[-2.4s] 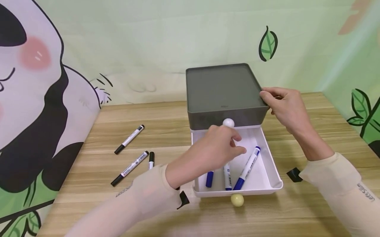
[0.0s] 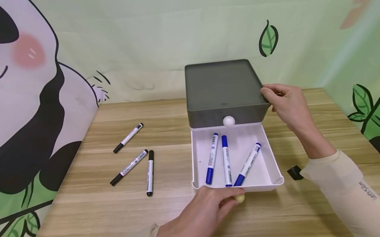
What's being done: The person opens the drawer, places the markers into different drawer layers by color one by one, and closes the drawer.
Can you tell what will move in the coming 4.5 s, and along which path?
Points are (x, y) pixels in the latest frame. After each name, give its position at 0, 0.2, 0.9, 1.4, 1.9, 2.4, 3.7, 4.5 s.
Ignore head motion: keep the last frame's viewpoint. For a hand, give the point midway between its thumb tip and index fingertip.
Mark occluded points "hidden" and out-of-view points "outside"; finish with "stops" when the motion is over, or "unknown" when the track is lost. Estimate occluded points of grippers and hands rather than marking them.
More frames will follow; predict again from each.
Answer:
white drawer with yellow knob: (236, 161) (236, 158) (231, 147) (229, 140) (227, 134) stops
yellow drawer with gray knob: hidden hidden hidden hidden (231, 145) (231, 145) (228, 147) (228, 162)
blue-capped white marker: (248, 165) (248, 160) (243, 141) (238, 131) hidden hidden hidden hidden
left hand: (238, 191) (238, 186) (231, 163) (227, 149) (223, 137) (221, 137) (223, 151) (226, 178)

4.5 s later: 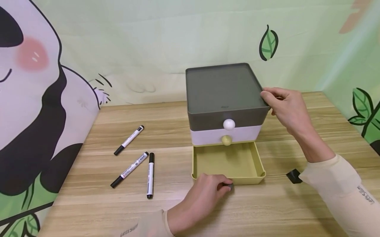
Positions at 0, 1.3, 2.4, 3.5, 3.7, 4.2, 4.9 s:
yellow drawer with gray knob: (228, 165) (232, 173) stops
left hand: (226, 181) (229, 202) (167, 157) (153, 162) stops

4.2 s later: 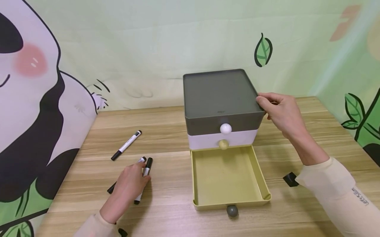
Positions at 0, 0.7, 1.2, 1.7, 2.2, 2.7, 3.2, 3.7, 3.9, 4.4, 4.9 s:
black-capped white marker: (143, 181) (144, 181) (152, 175) (166, 175) (194, 176) (209, 174) (209, 174) (216, 183) stops
left hand: (149, 167) (149, 166) (158, 161) (173, 161) (198, 162) (211, 161) (210, 160) (186, 154) (168, 153) (141, 152) (136, 156)

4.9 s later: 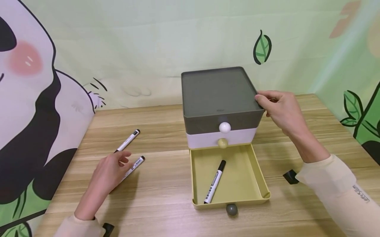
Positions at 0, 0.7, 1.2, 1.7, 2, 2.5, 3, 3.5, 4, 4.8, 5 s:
black-capped white marker: (129, 172) (128, 172) (126, 172) (125, 171) (129, 172) (145, 174) (170, 184) (190, 179) (201, 174) (204, 172) (209, 181)
left hand: (135, 156) (133, 163) (133, 165) (133, 165) (136, 165) (153, 167) (175, 176) (193, 171) (204, 165) (206, 165) (205, 161)

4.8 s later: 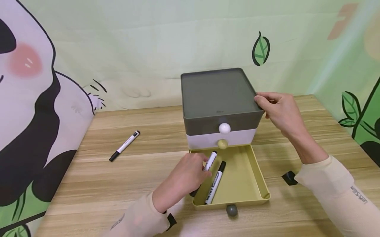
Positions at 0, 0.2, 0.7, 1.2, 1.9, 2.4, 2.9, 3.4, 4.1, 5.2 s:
black-capped white marker: (204, 173) (209, 183) stops
black-capped white marker: (125, 145) (125, 145) (125, 145) (125, 145) (125, 145) (125, 145) (127, 144) (126, 145) (128, 144) (163, 165)
left hand: (206, 166) (205, 162) (191, 155) (161, 143) (133, 136) (129, 136) (132, 135) (132, 140) (134, 139) (169, 160)

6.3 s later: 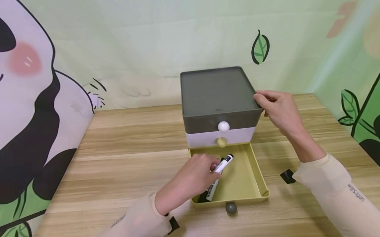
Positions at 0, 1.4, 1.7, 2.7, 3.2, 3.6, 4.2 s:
yellow drawer with gray knob: (227, 176) (227, 176) (227, 176) (227, 175) (227, 175) (227, 173) (226, 168)
black-capped white marker: (214, 185) (214, 185) (214, 185) (214, 185) (214, 185) (213, 176) (213, 168)
black-capped white marker: (205, 191) (205, 191) (205, 191) (205, 191) (205, 191) (205, 175) (204, 167)
black-capped white marker: (216, 172) (230, 181) (230, 181) (230, 181) (230, 181) (226, 176) (225, 166)
left hand: (215, 169) (227, 172) (229, 192) (229, 202) (228, 199) (227, 196) (226, 186)

